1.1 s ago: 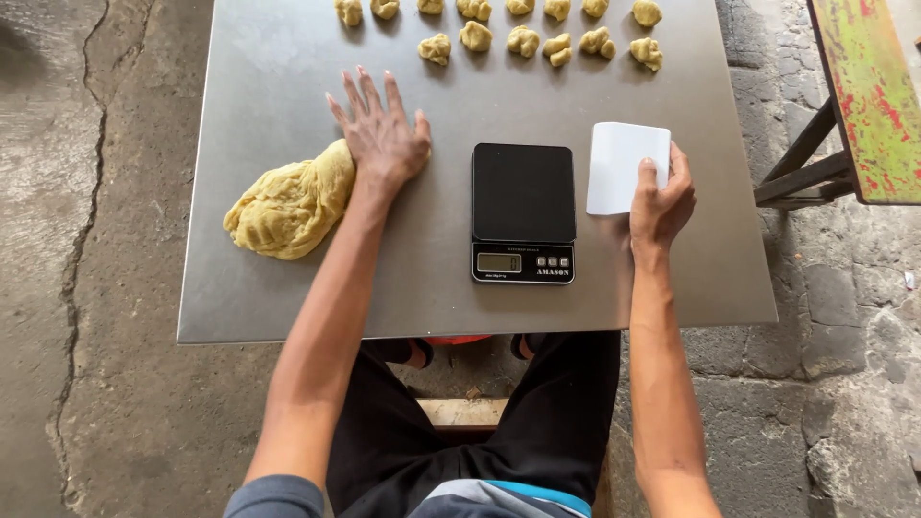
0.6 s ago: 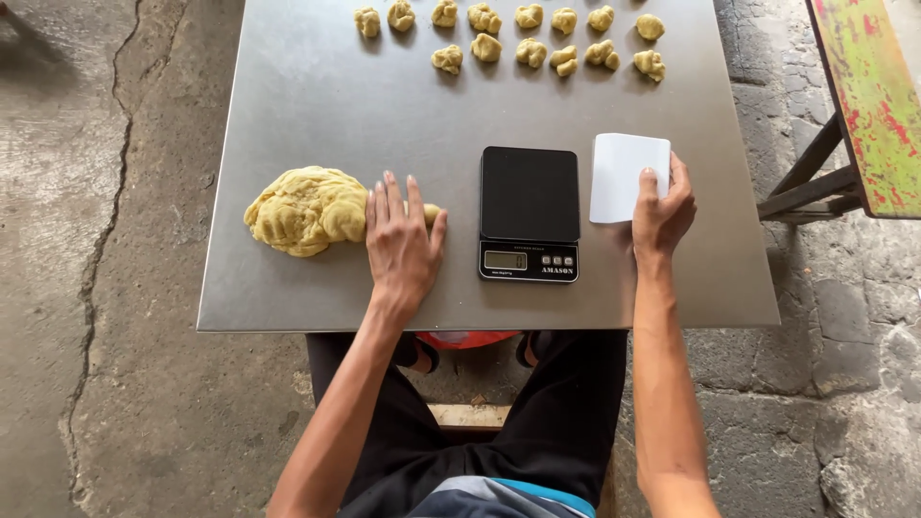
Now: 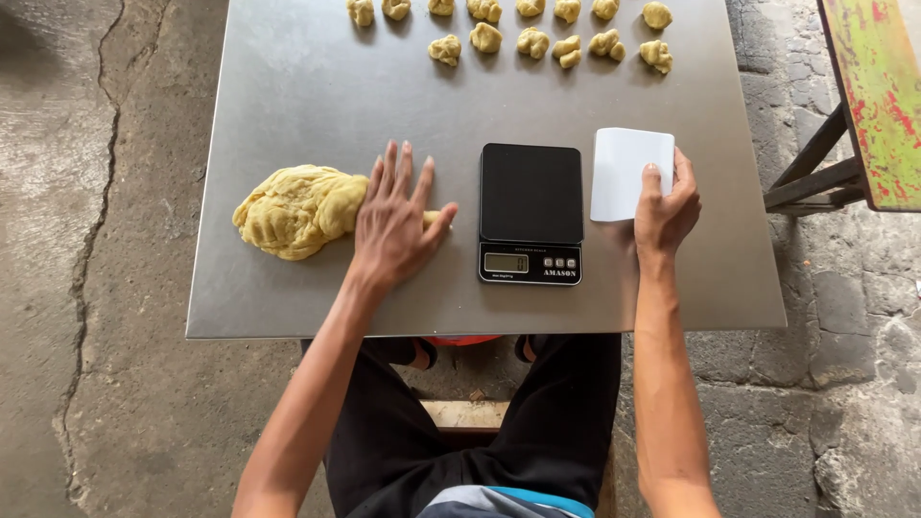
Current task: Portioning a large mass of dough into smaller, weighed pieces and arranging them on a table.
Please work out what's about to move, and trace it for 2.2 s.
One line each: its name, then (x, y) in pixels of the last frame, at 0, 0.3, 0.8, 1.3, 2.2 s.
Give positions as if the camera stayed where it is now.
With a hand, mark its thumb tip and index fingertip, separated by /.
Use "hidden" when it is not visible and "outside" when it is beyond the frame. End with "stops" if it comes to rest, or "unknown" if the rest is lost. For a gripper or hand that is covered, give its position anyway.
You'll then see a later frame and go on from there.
left hand: (459, 207)/(431, 162) (441, 110)/(413, 73) (440, 164)/(398, 131) (436, 296)/(405, 243) (415, 84)/(402, 61)

